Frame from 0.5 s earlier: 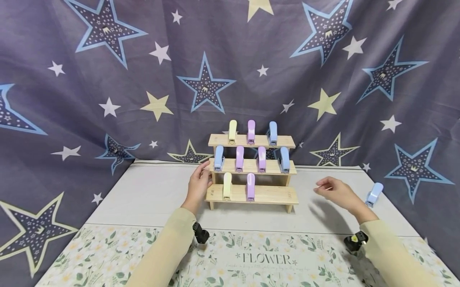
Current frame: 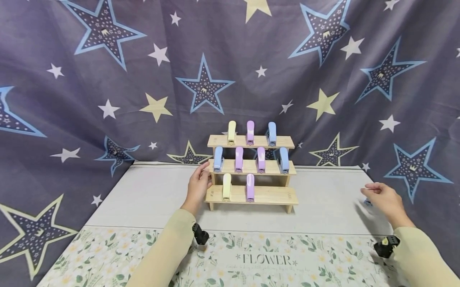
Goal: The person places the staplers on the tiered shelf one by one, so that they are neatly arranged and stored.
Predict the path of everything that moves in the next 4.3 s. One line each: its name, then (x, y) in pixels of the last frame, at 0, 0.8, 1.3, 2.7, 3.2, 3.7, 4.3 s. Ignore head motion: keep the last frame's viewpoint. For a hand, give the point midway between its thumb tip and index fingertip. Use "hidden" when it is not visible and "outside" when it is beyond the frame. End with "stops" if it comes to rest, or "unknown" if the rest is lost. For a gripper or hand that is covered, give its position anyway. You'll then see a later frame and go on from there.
light blue stapler: (369, 200) (374, 194) (374, 193) (341, 187) (311, 187) (285, 189) hidden
right hand: (357, 187) (372, 193) (371, 194) (335, 187) (307, 187) (281, 191) unknown

